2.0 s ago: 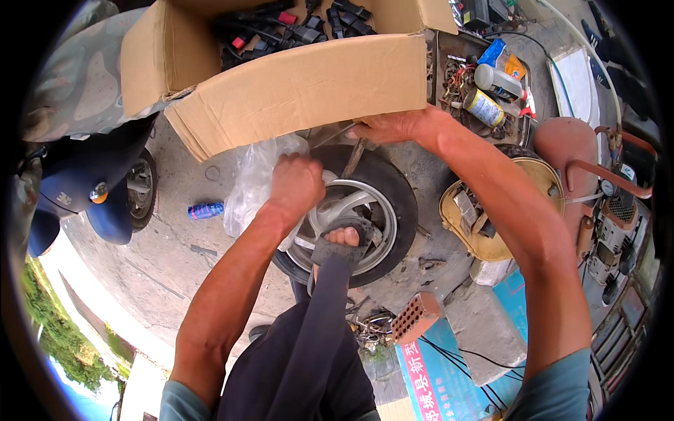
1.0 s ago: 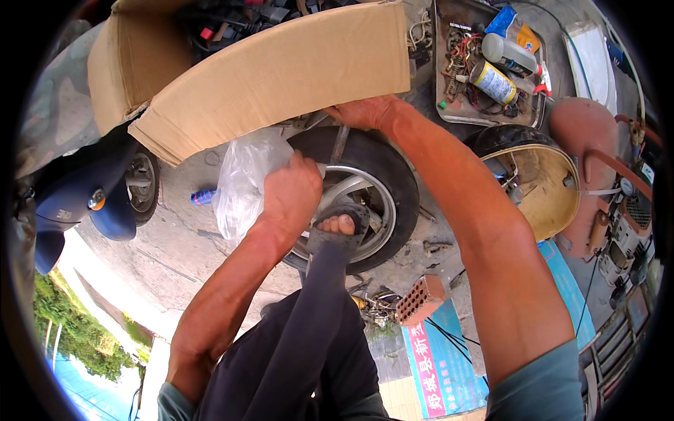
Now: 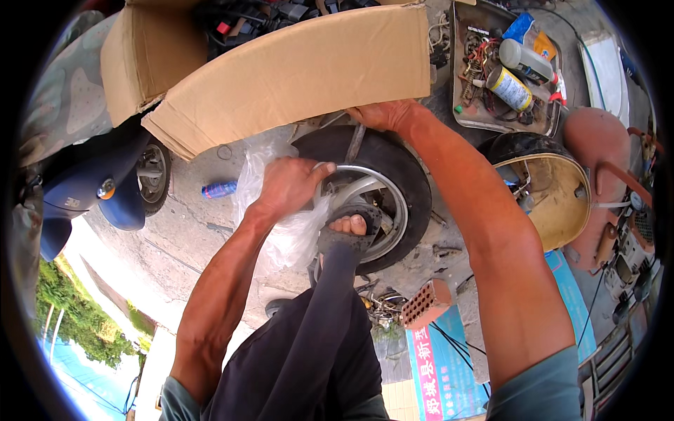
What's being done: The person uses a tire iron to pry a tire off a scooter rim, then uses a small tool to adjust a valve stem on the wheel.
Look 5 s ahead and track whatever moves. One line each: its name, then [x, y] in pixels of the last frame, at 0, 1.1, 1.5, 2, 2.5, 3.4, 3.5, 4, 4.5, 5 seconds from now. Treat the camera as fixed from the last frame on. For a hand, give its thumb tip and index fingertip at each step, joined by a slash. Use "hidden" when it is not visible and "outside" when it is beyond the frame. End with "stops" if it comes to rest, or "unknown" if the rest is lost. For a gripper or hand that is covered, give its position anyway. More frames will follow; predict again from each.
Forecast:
steel tire iron: [357, 141] [358, 140] [355, 138] [353, 140] [355, 140] [352, 138] [355, 136] [357, 126] [413, 207] [397, 266]
clear plastic bag: [282, 219] [282, 234] [300, 255] [305, 265] [303, 265] [227, 290] [222, 264] [251, 204] stops
left hand: [333, 166]/[310, 182] [323, 164]/[307, 176] [321, 160]/[317, 176] [305, 173]/[301, 183] [306, 193]/[309, 190] [243, 292]/[235, 289] [240, 278]/[231, 269] [313, 170]/[315, 160] [284, 152]/[279, 144] [284, 171]/[258, 140]
right hand: [344, 100]/[340, 89] [339, 97]/[339, 81] [335, 96]/[348, 90] [334, 98]/[336, 83] [336, 98]/[333, 81] [328, 92]/[326, 72] [339, 92]/[345, 85] [333, 89]/[346, 88] [358, 197]/[359, 187] [387, 263]/[400, 251]

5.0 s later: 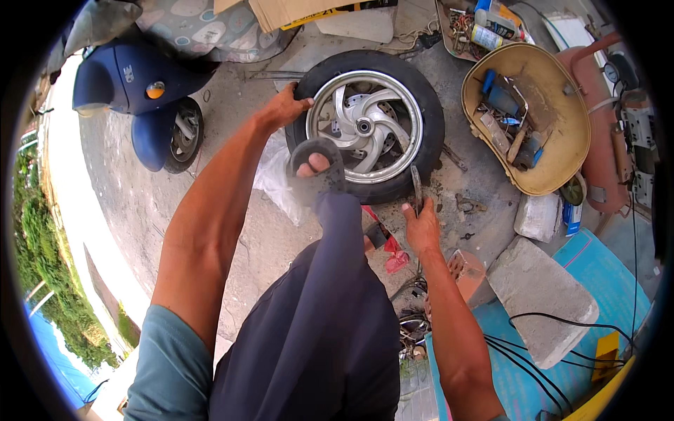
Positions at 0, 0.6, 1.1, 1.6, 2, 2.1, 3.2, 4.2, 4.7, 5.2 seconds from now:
scooter wheel with black tire and silver rim: [364, 126] [379, 133] [396, 146] [399, 150] [402, 154] [401, 154] [395, 145] [378, 175] [394, 187] [394, 191]
steel tire iron: [419, 200] [433, 245] [417, 237] [383, 263] [401, 264] [403, 264] [457, 232] stops
left hand: [313, 101]/[295, 85] [342, 171]/[322, 171] [345, 197]/[348, 184] [344, 162]/[342, 156] [346, 184]/[354, 180] [347, 183]/[353, 180] [349, 181]/[356, 180] [385, 252]/[390, 214] [381, 228]/[390, 220] [377, 223]/[382, 220]
right hand: [408, 205]/[421, 198] [422, 234]/[424, 234] [411, 211]/[431, 214] [386, 244]/[389, 244] [402, 245]/[408, 243] [404, 245]/[409, 243] [447, 183]/[462, 196] [432, 144]/[457, 140] [399, 232]/[427, 232] [392, 227]/[423, 228]

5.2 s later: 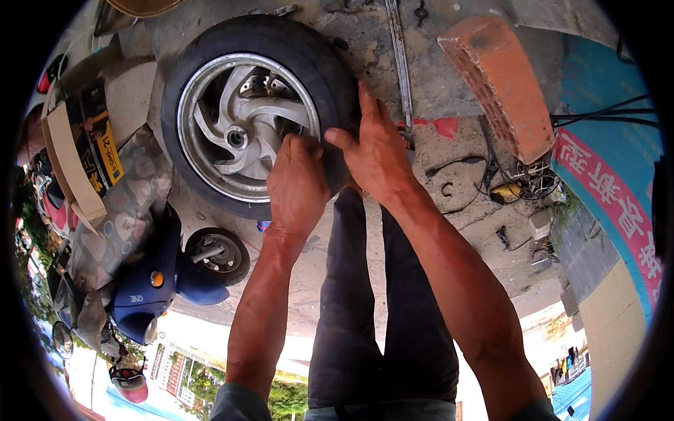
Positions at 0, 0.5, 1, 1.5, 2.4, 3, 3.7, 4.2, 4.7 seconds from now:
scooter wheel with black tire and silver rim: [251, 126] [252, 125] [278, 108] [261, 79] [255, 82] [254, 80] [258, 81] [228, 101] [228, 101]
tiny metal valve part: hidden hidden hidden hidden hidden outside [356, 47] [336, 99] [250, 133]
left hand: [313, 152]/[310, 145] [308, 222]/[303, 218] [242, 162]/[223, 170] [199, 112]/[162, 115] [193, 103]/[159, 101] [181, 104]/[153, 103] [181, 100]/[150, 106] [251, 172]/[237, 155] [247, 146]/[239, 135]
right hand: [331, 133]/[365, 81] [339, 127]/[371, 79] [336, 152]/[384, 95] [317, 54]/[383, 11] [318, 72]/[378, 24] [381, 6]/outside outside [337, 94]/[337, 88] [252, 136]/[258, 131]

